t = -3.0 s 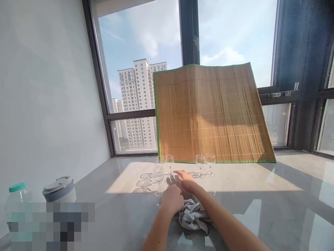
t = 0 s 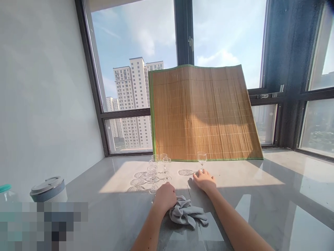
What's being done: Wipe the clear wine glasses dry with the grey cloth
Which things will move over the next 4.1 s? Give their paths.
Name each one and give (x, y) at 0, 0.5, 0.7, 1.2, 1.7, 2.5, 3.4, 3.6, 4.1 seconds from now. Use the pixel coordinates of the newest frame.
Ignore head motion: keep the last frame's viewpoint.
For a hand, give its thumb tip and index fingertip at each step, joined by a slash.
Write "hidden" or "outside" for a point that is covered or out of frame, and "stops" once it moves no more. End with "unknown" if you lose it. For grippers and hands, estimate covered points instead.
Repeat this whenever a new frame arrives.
grey cloth: (187, 213) (187, 213) (187, 213) (187, 213) (187, 213) (187, 213) (193, 200) (197, 190) (195, 187)
clear wine glass: (202, 162) (191, 163) (186, 164) (172, 169) (166, 172) stops
left hand: (171, 193)/(173, 197) (173, 193)/(177, 196) (177, 195)/(183, 197) (178, 203)/(180, 209) (180, 204)/(182, 211) (165, 178)/(170, 178) (165, 181)/(163, 180) (167, 183)/(163, 179) (169, 183)/(165, 178)
right hand: (195, 174)/(197, 173) (188, 178)/(189, 179) unknown

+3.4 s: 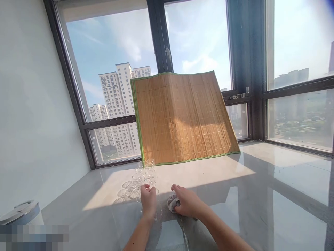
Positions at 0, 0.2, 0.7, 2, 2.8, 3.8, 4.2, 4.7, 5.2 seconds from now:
grey cloth: (174, 203) (179, 192) (178, 189) (172, 185) (182, 179) (181, 187) (177, 183) (168, 193) (185, 180)
clear wine glass: (151, 178) (151, 178) (152, 179) (168, 185) (171, 182) (169, 182) (168, 183) (167, 192) (175, 184)
left hand: (152, 188)/(150, 186) (154, 189)/(150, 186) (157, 189)/(153, 184) (164, 190)/(165, 194) (163, 189)/(164, 191) (162, 188)/(163, 190) (162, 189)/(162, 194) (162, 194)/(163, 199) (168, 191)/(166, 198)
right hand: (179, 208)/(172, 193) (181, 196)/(178, 179) (184, 194)/(175, 179) (178, 189)/(172, 176) (182, 183)/(182, 173) (178, 179)/(182, 172) (183, 188)/(177, 174) (175, 197)/(166, 183) (188, 181)/(186, 170)

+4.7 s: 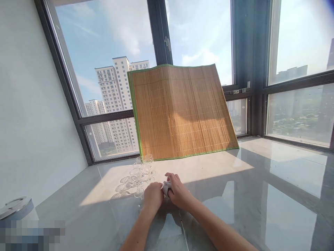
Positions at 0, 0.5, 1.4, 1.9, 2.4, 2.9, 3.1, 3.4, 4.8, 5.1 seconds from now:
grey cloth: (167, 188) (184, 175) (180, 182) (181, 181) (182, 172) (173, 179) (179, 172) (174, 179) (170, 195) (164, 200)
clear wine glass: (165, 187) (174, 180) (172, 180) (173, 181) (172, 177) (166, 176) (165, 172) (154, 168) (163, 171) (163, 171)
left hand: (160, 189)/(162, 193) (166, 186)/(165, 193) (165, 186)/(165, 190) (166, 187)/(165, 195) (168, 183)/(164, 194) (164, 179)/(164, 187) (165, 181)/(165, 188) (160, 175)/(163, 179) (147, 176)/(150, 177) (134, 180)/(121, 174)
right hand: (173, 192)/(165, 179) (187, 176)/(185, 165) (179, 175)/(183, 170) (183, 180)/(180, 169) (183, 170)/(185, 163) (174, 176)/(177, 170) (180, 169)/(185, 165) (175, 177)/(179, 170) (173, 191)/(169, 179) (170, 197)/(163, 184)

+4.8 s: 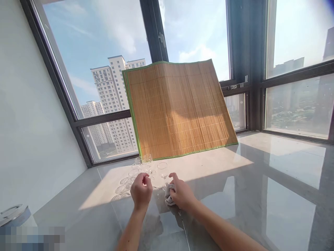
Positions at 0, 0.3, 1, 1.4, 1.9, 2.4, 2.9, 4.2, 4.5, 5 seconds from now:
grey cloth: (170, 195) (164, 200) (169, 191) (187, 175) (185, 176) (174, 185) (176, 175) (177, 177) (178, 175) (174, 180)
clear wine glass: (162, 171) (162, 171) (170, 166) (193, 157) (196, 157) stops
clear wine glass: hidden hidden (153, 174) (158, 174) (159, 175) (161, 175) (170, 187) (165, 175) (168, 182) (166, 181)
left hand: (146, 177)/(148, 178) (133, 181)/(119, 176) (153, 180)/(152, 175) (155, 183)/(155, 176) (155, 184)/(157, 178) (157, 183)/(157, 178) (164, 190)/(167, 189) (160, 184)/(160, 189) (158, 186)/(162, 186) (156, 186)/(161, 183)
right hand: (173, 191)/(169, 179) (170, 197)/(162, 184) (175, 189)/(168, 179) (193, 176)/(190, 166) (188, 178)/(185, 165) (180, 186)/(172, 174) (180, 177)/(177, 165) (176, 175)/(178, 163) (179, 175)/(178, 163) (176, 183)/(173, 170)

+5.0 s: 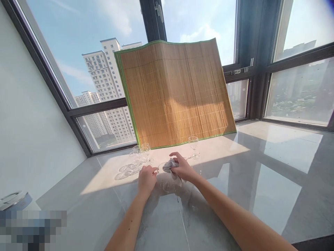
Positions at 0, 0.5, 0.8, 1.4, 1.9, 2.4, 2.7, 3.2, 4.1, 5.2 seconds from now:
grey cloth: (171, 167) (177, 162) (171, 176) (172, 165) (172, 162) (175, 161) (171, 164) (163, 187) (167, 180) (187, 169)
clear wine glass: (163, 168) (156, 157) (153, 158) (160, 163) (164, 165) (157, 161) (158, 162) (161, 161) (171, 156) (197, 150)
clear wine glass: (135, 167) (135, 167) (135, 167) (135, 167) (135, 167) (135, 167) (135, 167) (135, 163) (135, 159) (141, 158)
left hand: (154, 172)/(159, 170) (159, 165)/(160, 171) (161, 164)/(160, 171) (163, 172)/(162, 177) (159, 173)/(159, 176) (161, 171)/(160, 176) (162, 175)/(163, 175) (133, 166)/(130, 165) (137, 165)/(136, 162) (142, 165)/(142, 162)
right hand: (173, 169)/(170, 157) (176, 160)/(181, 152) (170, 175)/(168, 164) (171, 163)/(173, 151) (176, 162)/(174, 151) (176, 159)/(178, 150) (172, 164)/(171, 152) (169, 189)/(158, 175) (173, 181)/(168, 168) (189, 168)/(190, 159)

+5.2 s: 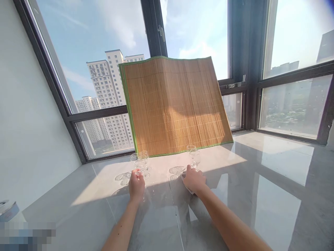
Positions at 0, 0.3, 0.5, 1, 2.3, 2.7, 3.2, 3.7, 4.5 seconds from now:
grey cloth: (185, 178) (185, 179) (185, 179) (172, 181) (167, 173) (168, 172) (174, 169) (171, 177) (171, 169)
clear wine glass: (139, 166) (142, 165) (145, 165) (157, 168) (162, 171) (165, 176) (166, 177) (162, 169) (163, 172)
left hand: (140, 174)/(139, 170) (141, 174)/(141, 170) (143, 173)/(144, 170) (156, 177)/(153, 184) (156, 181)/(155, 185) (155, 182)/(160, 183) (155, 181)/(161, 178) (157, 176)/(158, 181) (159, 180)/(159, 185)
right hand: (188, 178)/(188, 168) (187, 178)/(187, 170) (188, 179)/(188, 170) (177, 182)/(174, 164) (171, 176)/(169, 163) (173, 174)/(171, 161) (176, 171)/(177, 161) (172, 176)/(172, 164) (175, 168)/(176, 157)

